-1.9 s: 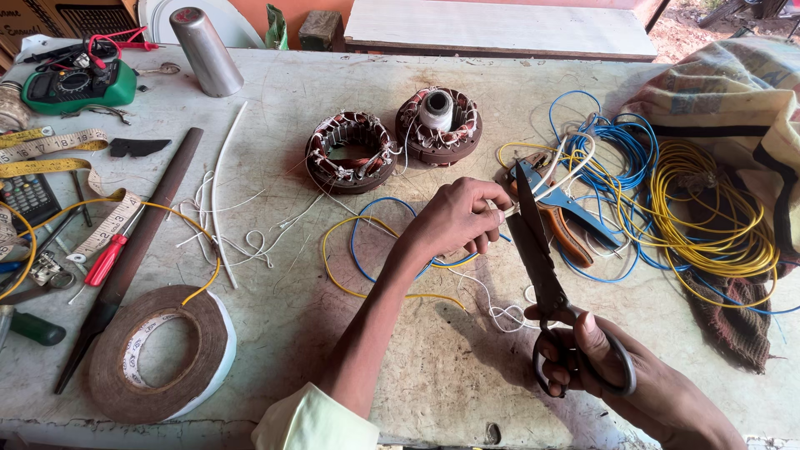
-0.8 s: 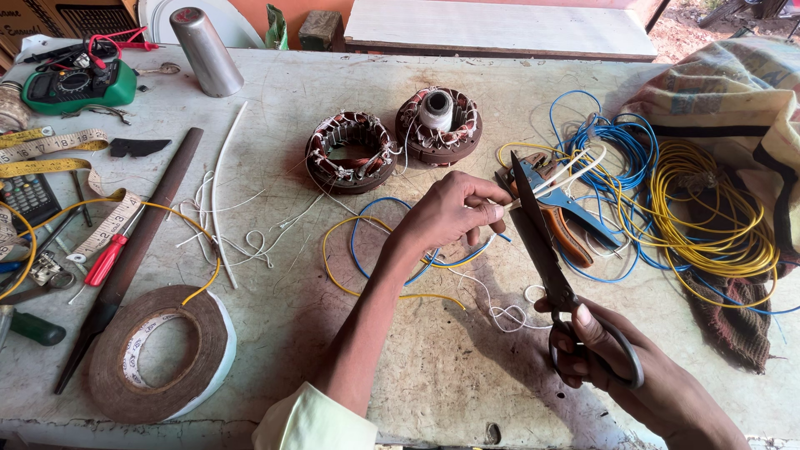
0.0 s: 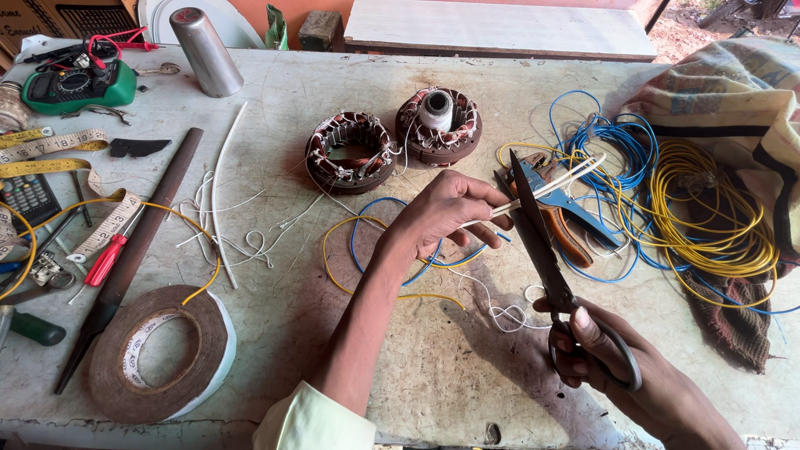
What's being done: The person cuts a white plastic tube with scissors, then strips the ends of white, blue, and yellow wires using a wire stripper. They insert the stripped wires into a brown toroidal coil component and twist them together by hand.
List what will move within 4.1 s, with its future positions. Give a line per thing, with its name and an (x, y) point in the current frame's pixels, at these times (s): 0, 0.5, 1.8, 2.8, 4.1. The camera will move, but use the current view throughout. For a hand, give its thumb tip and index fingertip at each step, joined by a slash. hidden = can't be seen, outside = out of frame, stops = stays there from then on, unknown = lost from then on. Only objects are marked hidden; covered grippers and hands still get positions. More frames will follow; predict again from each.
large black scissors: (556, 288) (556, 289) (556, 287) (640, 244) (649, 223)
long white plastic tube: (570, 176) (577, 186) (581, 195) (610, 169) (602, 153)
bunch of short white tube pieces: (485, 216) (512, 214) (506, 207) (488, 190) (472, 178)
left hand: (483, 215)/(508, 206) (502, 220)/(511, 214) (500, 213)/(509, 203) (467, 198)/(462, 188) (472, 182)/(467, 201)
right hand: (583, 313)/(544, 313) (589, 317)/(549, 318) (570, 326)/(541, 305) (620, 284)/(657, 259) (595, 226)/(599, 203)

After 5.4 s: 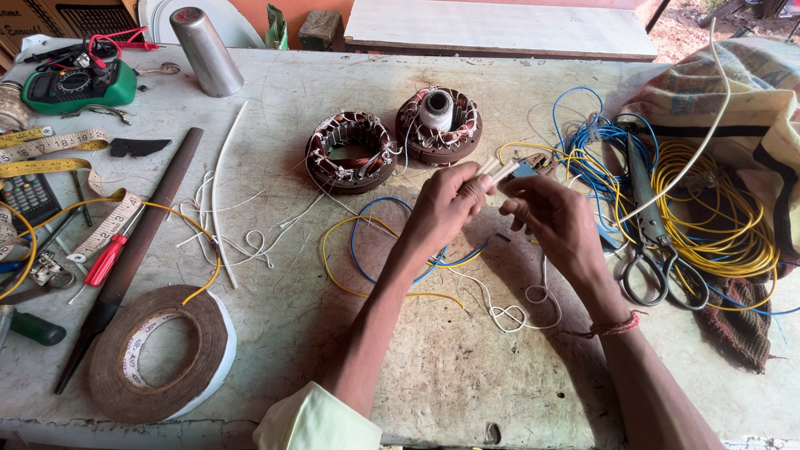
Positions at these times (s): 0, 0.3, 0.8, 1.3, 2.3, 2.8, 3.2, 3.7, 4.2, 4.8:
bunch of short white tube pieces: (495, 172) (466, 150) (496, 190) (512, 212) (501, 186) (514, 197) (523, 206) (522, 201) (509, 178) (504, 170)
short blue wire: (352, 238) (352, 238) (368, 244) (432, 307) (431, 306) (438, 307) (444, 306) (444, 309) (444, 310) (438, 330)
left hand: (489, 181)/(492, 195) (466, 159)/(472, 177) (506, 204)/(498, 213) (514, 226)/(513, 227) (507, 200)/(508, 205) (522, 210)/(521, 213) (533, 221)/(534, 221) (533, 216)/(528, 221) (524, 186)/(519, 200) (508, 177)/(501, 178)
right hand: (508, 204)/(504, 191) (472, 265)/(463, 251) (515, 218)/(517, 206) (552, 197)/(556, 195) (557, 196)/(534, 193) (553, 200)/(543, 200) (555, 199)/(547, 207) (554, 197)/(543, 201) (557, 199)/(548, 200) (555, 196)/(541, 195)

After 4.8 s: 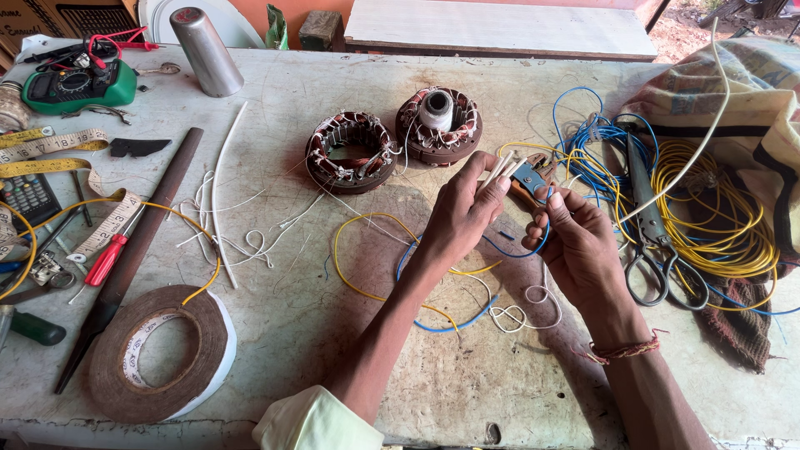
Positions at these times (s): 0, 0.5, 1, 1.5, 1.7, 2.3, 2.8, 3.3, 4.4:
bunch of short white tube pieces: (504, 170) (509, 189) (506, 193) (505, 198) (504, 199) (493, 194) (487, 196) (489, 199) (499, 197)
left hand: (508, 177)/(501, 178) (513, 197)/(510, 185) (513, 205)/(509, 186) (517, 210)/(518, 188) (516, 209)/(515, 190) (505, 202)/(502, 189) (492, 205)/(494, 186) (491, 204)/(483, 208) (488, 206)/(492, 188)
right hand: (555, 196)/(541, 195) (552, 198)/(547, 198) (551, 199)/(544, 198) (550, 200)/(543, 199) (548, 198)/(542, 199) (542, 204)/(539, 198) (531, 214)/(531, 204) (529, 215)/(526, 205) (525, 219)/(525, 212)

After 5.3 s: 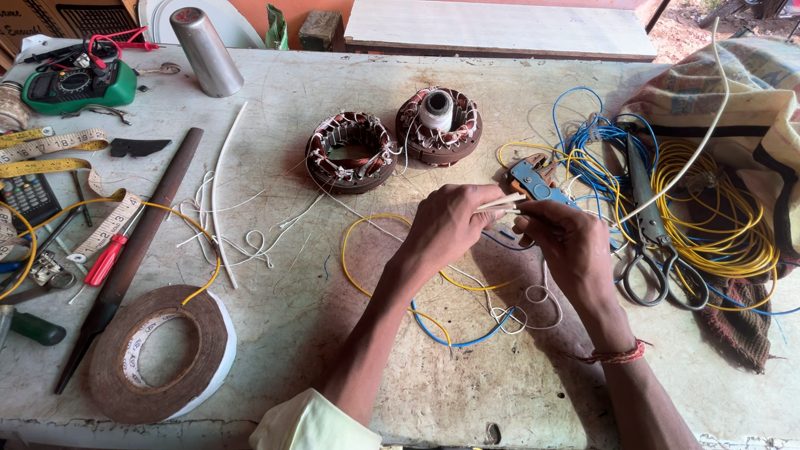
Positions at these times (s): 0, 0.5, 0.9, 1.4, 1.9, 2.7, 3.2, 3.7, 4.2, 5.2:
bunch of short white tube pieces: (501, 204) (509, 219) (496, 186) (504, 206) (499, 191) (507, 221) (464, 173) (411, 138) (497, 184) (507, 189)
single white tube sleeve: hidden hidden hidden hidden hidden hidden (512, 188) (553, 171) (562, 219) (581, 327)
short blue wire: (431, 335) (431, 335) (422, 329) (502, 313) (556, 325) (572, 323) (579, 315) (493, 146) (705, 361) (715, 362)
left hand: (502, 211)/(498, 206) (488, 211)/(512, 203) (485, 195)/(496, 177) (488, 200)/(512, 190) (486, 202)/(499, 182) (484, 210)/(504, 208) (473, 176)/(468, 180) (427, 143)/(439, 160) (509, 189)/(505, 203) (521, 192)/(515, 181)
right hand: (524, 223)/(524, 209) (525, 225)/(525, 208) (523, 213)/(526, 198) (531, 215)/(532, 207) (530, 208)/(530, 204) (522, 226)/(518, 211) (544, 203)/(543, 203) (581, 192)/(581, 191) (539, 208)/(544, 185) (537, 206)/(529, 205)

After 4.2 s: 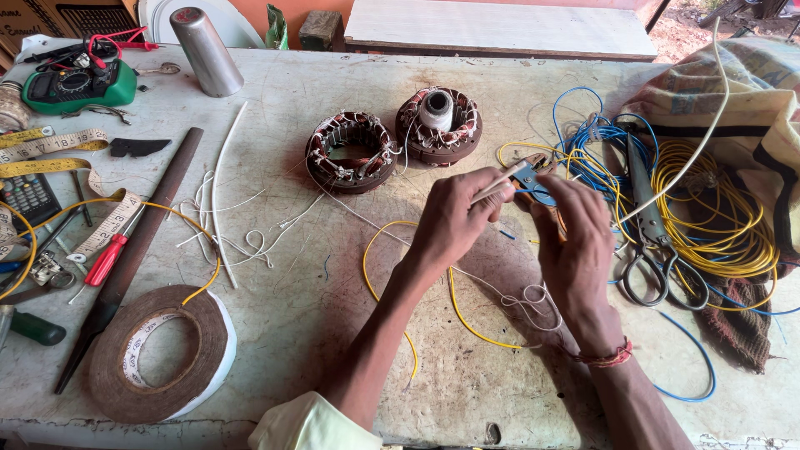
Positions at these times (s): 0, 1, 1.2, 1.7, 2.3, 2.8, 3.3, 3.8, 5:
bunch of short white tube pieces: (498, 184) (508, 188) (508, 190) (507, 193) (504, 193) (495, 185) (503, 192) (460, 166) (533, 219)
single white tube sleeve: (563, 218) (583, 326) (581, 327) (580, 330) (576, 327) (575, 327) (580, 329) (593, 330) (574, 309)
short blue wire: (706, 360) (716, 361) (715, 362) (716, 365) stops
left hand: (510, 189)/(506, 202) (522, 191)/(516, 180) (526, 193)/(520, 193) (521, 197)/(510, 199) (524, 197)/(520, 191) (510, 187)/(504, 197) (512, 208)/(503, 222) (477, 180)/(467, 199) (557, 240)/(547, 231)
right hand: (540, 207)/(545, 184) (538, 205)/(530, 204) (535, 208)/(531, 202) (552, 201)/(548, 200) (540, 206)/(532, 205) (537, 206)/(531, 207) (537, 208)/(536, 202) (565, 195)/(564, 193) (581, 187)/(577, 183)

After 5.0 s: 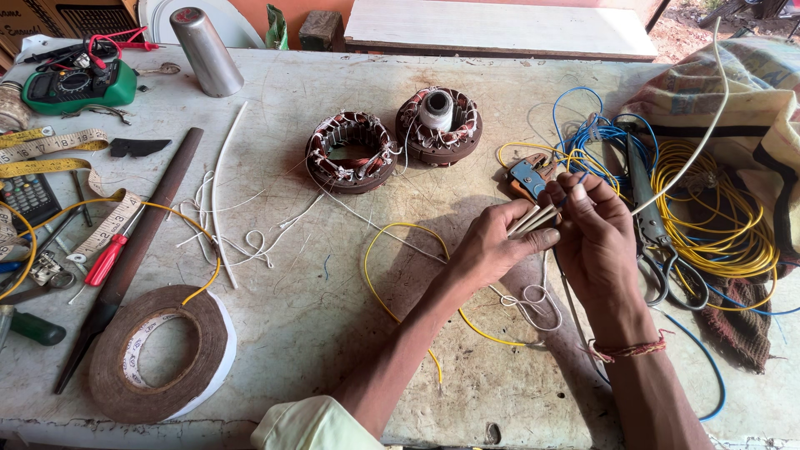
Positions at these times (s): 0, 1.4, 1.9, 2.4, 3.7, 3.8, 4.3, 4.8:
bunch of short white tube pieces: (532, 220) (477, 193) (450, 181) (495, 193) (502, 199) (498, 196) (511, 213) (513, 215)
single white tube sleeve: (572, 310) (510, 285) (510, 285) (510, 285) hidden hidden hidden hidden
short blue wire: (715, 370) (562, 354) (537, 363) (506, 318) (500, 314) (499, 312) (500, 306) (500, 305)
left hand: (557, 240)/(546, 232) (497, 199)/(490, 220) (459, 180)/(455, 204) (498, 198)/(496, 191) (517, 195)/(510, 207) (509, 191)/(508, 198) (523, 215)/(525, 211) (516, 215)/(524, 207)
right hand: (581, 188)/(576, 184) (668, 326)/(679, 314) (635, 331)/(635, 323) (545, 217)/(546, 212) (540, 222)/(544, 218) (547, 222)/(548, 218) (555, 220)/(552, 216) (554, 222)/(553, 218)

